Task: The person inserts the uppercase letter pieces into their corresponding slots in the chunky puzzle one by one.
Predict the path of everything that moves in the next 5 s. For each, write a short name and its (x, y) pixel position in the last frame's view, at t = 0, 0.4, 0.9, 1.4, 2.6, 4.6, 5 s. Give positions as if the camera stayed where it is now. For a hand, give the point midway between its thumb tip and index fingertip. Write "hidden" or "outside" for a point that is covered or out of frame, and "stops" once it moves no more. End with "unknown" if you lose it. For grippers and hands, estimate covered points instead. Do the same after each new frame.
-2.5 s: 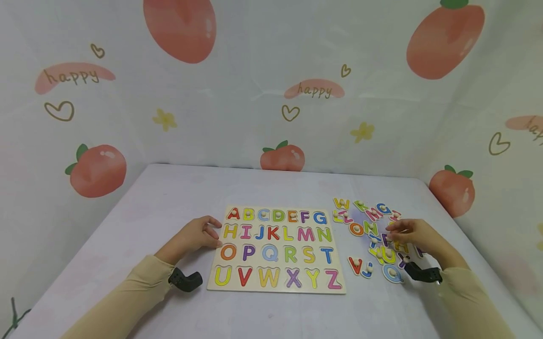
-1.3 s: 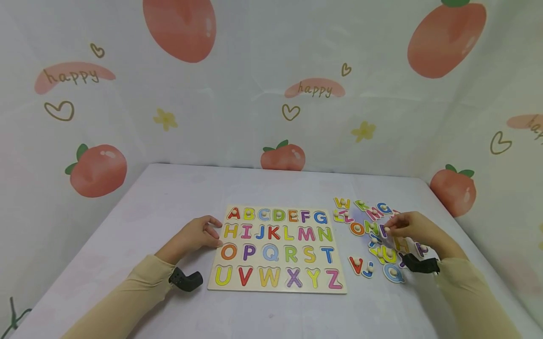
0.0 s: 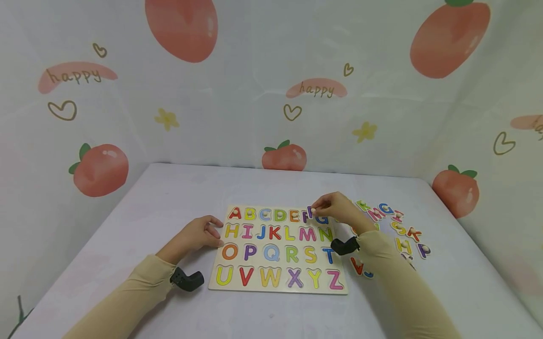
blue letter G piece: (386, 209) (386, 209) (386, 209) (386, 209) (385, 209) (374, 200) (354, 199)
right hand: (311, 212) (306, 215) (305, 216) (305, 217) (382, 200) (373, 202) (353, 202)

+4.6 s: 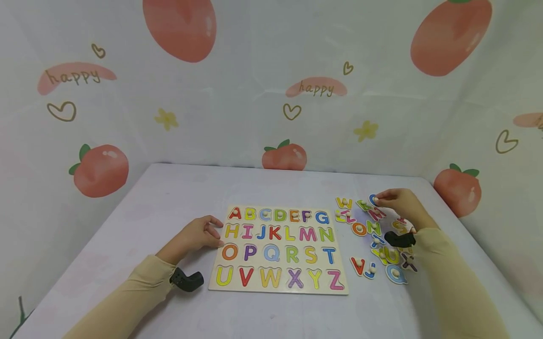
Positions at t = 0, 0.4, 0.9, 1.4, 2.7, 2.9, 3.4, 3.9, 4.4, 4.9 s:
blue letter G piece: (374, 200) (355, 199) (332, 208) (321, 216) stops
right hand: (374, 201) (354, 202) (331, 210) (321, 216) (319, 217) (319, 218) (329, 208) (363, 201) (386, 217) (404, 230)

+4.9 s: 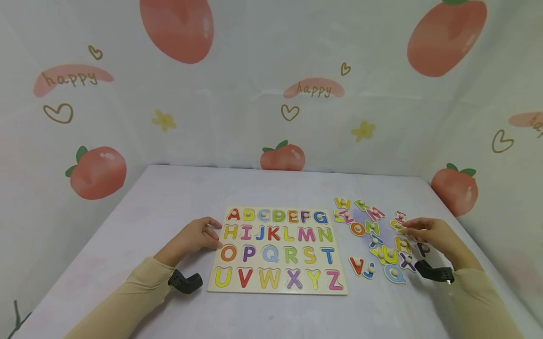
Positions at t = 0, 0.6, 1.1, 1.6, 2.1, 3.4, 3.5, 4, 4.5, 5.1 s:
yellow letter H piece: (402, 245) (401, 244) (399, 237) (343, 212) (280, 214) (228, 231) stops
right hand: (402, 229) (402, 245) (399, 239) (345, 214) (278, 216) (225, 233) (225, 233) (227, 232) (282, 221) (353, 217)

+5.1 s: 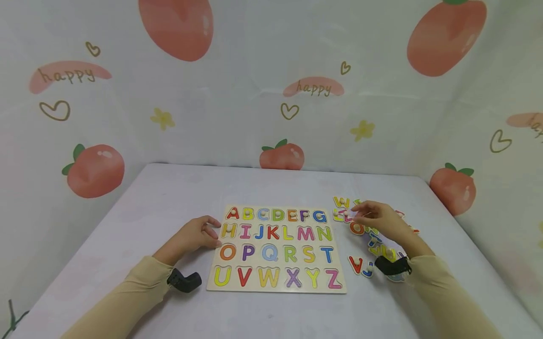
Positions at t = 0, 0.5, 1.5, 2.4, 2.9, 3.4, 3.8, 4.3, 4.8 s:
pink letter I piece: hidden hidden (398, 215) (376, 199) (308, 203) (259, 220) (245, 229) stops
right hand: (352, 217) (391, 212) (397, 216) (371, 198) (305, 204) (256, 221) (244, 230) (240, 233) (240, 234)

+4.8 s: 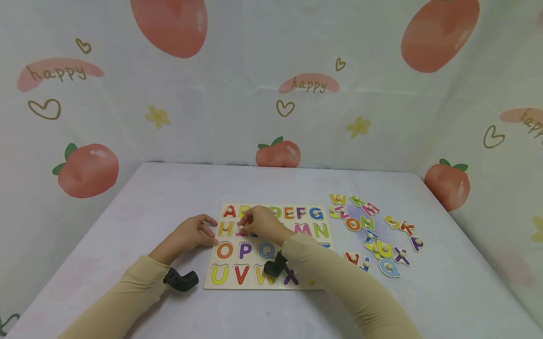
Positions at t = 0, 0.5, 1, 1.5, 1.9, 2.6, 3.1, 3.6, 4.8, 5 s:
blue letter J piece: (365, 264) (365, 264) (365, 264) (365, 264) (365, 264) (366, 264) (366, 264) (363, 246) (258, 228) (256, 231)
right hand: (237, 232) (249, 221) (313, 198) (364, 207) (371, 238) (368, 265) (368, 267) (364, 251) (258, 227) (254, 232)

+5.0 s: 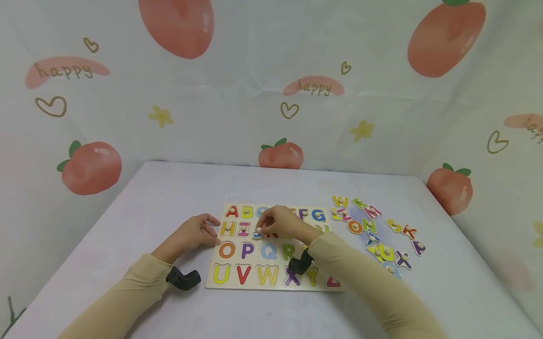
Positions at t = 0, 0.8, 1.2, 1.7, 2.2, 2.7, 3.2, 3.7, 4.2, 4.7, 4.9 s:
red letter K piece: (410, 234) (410, 234) (410, 234) (410, 234) (410, 234) (410, 234) (410, 234) (409, 231) (410, 227) (387, 214) (367, 209)
right hand: (256, 232) (256, 232) (256, 232) (272, 222) (332, 211) (393, 208) (411, 227) (406, 231) (409, 227) (382, 213) (363, 210)

